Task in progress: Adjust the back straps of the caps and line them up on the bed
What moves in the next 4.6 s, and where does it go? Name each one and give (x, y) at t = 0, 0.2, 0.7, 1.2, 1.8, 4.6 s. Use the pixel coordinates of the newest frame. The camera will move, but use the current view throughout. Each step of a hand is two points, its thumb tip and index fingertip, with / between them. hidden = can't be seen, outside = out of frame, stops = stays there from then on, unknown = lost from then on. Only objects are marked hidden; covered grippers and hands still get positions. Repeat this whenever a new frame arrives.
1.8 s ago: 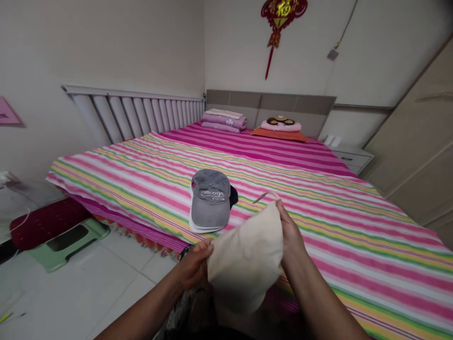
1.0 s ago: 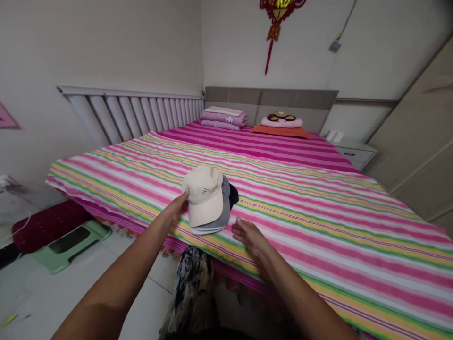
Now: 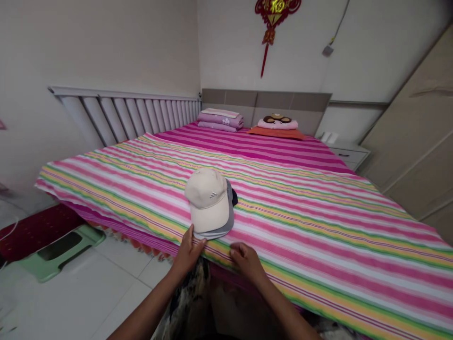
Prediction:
beige cap: (207, 197) (207, 197) (207, 197) (207, 197) (208, 198) (283, 251)
right hand: (232, 250)/(230, 250) (243, 278)/(248, 292) (358, 264)/(321, 267) (335, 252)/(310, 261) (240, 270)/(243, 274) (267, 250)/(252, 250)

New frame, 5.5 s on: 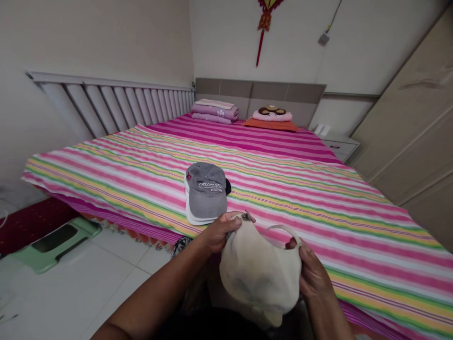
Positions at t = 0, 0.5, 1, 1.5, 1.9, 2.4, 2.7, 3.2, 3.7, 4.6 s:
beige cap: (259, 273) (249, 280) (244, 284) (244, 285) (246, 280) (247, 281) (247, 280) (246, 282) stops
left hand: (241, 223)/(249, 222) (248, 226)/(247, 231) (258, 238)/(254, 239) (254, 238)/(253, 229) (247, 229)/(250, 223) (248, 230)/(250, 224) (250, 234)/(252, 225) (252, 236)/(254, 227) (256, 238)/(256, 228) (256, 229)/(253, 226)
right hand: (299, 247)/(293, 245) (311, 253)/(302, 250) (256, 240)/(259, 234) (271, 230)/(263, 230) (277, 235)/(276, 248) (270, 239)/(271, 251) (265, 236)/(267, 250) (261, 235)/(264, 248) (261, 232)/(266, 244) (255, 239)/(255, 231)

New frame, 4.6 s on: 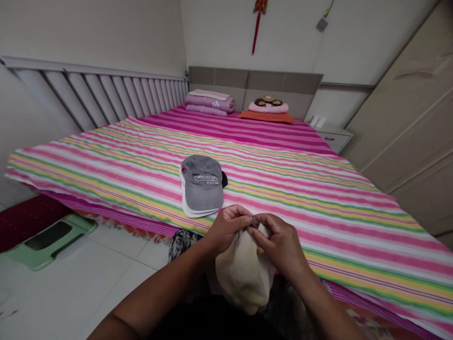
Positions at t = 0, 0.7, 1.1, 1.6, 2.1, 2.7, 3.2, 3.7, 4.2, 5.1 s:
beige cap: (244, 271) (250, 271) (240, 270) (255, 275) (258, 277) (259, 279) (257, 278) (255, 276) (260, 263) (274, 251)
left hand: (252, 219)/(250, 217) (253, 221)/(252, 229) (242, 216)/(237, 222) (250, 229)/(247, 235) (253, 233)/(256, 232) (261, 244)/(254, 232) (258, 243)/(255, 231) (251, 238)/(251, 226) (242, 211)/(249, 205) unknown
right hand: (252, 228)/(251, 221) (253, 233)/(251, 229) (263, 245)/(258, 249) (261, 233)/(265, 243) (259, 235)/(268, 245) (260, 231)/(265, 242) (262, 234)/(266, 240) (261, 234)/(267, 240) (291, 239)/(285, 240) (334, 221)/(294, 215)

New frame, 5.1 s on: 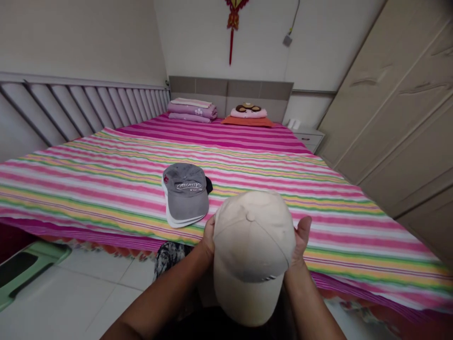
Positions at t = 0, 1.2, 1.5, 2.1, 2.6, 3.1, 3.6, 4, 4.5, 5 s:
beige cap: (253, 251) (262, 239) (294, 217) (311, 206) (319, 186) (315, 206) stops
gray cap nested on white cap: (185, 194) (185, 194) (185, 194) (185, 194) (185, 194) (185, 194) (185, 194) (184, 192) (176, 191) (175, 191)
right hand: (304, 216)/(271, 214) (289, 279)/(280, 260) (319, 249)/(312, 233) (331, 226)/(338, 224) (328, 213)/(334, 211) (332, 227)/(330, 226) (295, 252)/(295, 245) (250, 250)/(248, 249) (247, 257)/(247, 257) (241, 258)/(241, 259)

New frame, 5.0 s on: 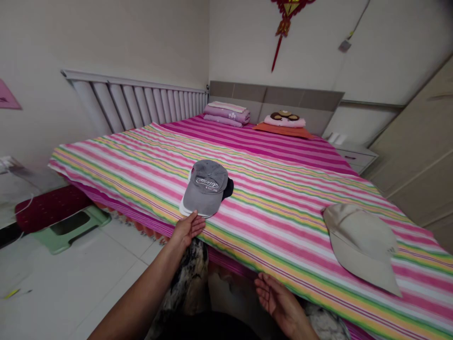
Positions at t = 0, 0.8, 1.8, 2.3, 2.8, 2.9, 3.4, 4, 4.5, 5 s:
gray cap nested on white cap: (205, 188) (205, 187) (189, 174) (207, 180) (211, 187) stops
navy cap: (229, 188) (229, 188) (215, 187) (262, 206) (276, 222) (276, 225) (260, 253) (259, 266) (254, 277) (249, 286)
left hand: (198, 211)/(200, 217) (197, 204)/(196, 203) (176, 196)/(177, 193) (192, 197)/(193, 192) (191, 202)/(184, 199) (200, 203)/(195, 198) (237, 210)/(246, 215) (232, 227)/(242, 227) (248, 235)/(252, 233) (260, 242)/(259, 242)
right hand: (261, 273)/(260, 274) (249, 271)/(250, 273) (215, 196)/(211, 198) (280, 215)/(284, 212) (307, 251)/(304, 236) (305, 255)/(299, 238) (309, 259)/(294, 251) (306, 269)/(297, 255) (320, 274)/(309, 274) (309, 265)/(300, 257)

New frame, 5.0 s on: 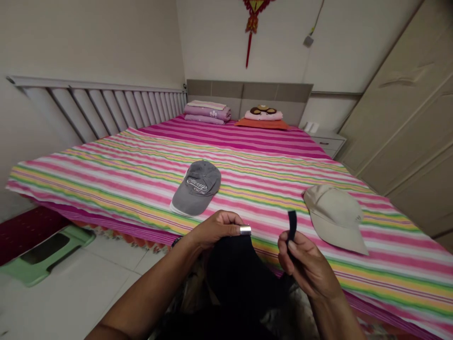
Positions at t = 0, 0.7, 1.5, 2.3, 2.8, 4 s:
left hand: (244, 230)/(244, 231) (252, 237)/(250, 234) (246, 224)/(248, 223) (247, 225)/(249, 221) (247, 230)/(249, 222) (248, 232)/(249, 225)
right hand: (288, 241)/(280, 237) (254, 238)/(260, 246) (261, 227)/(266, 238) (255, 229)/(260, 237) (254, 229)/(258, 238) (253, 235)/(255, 232)

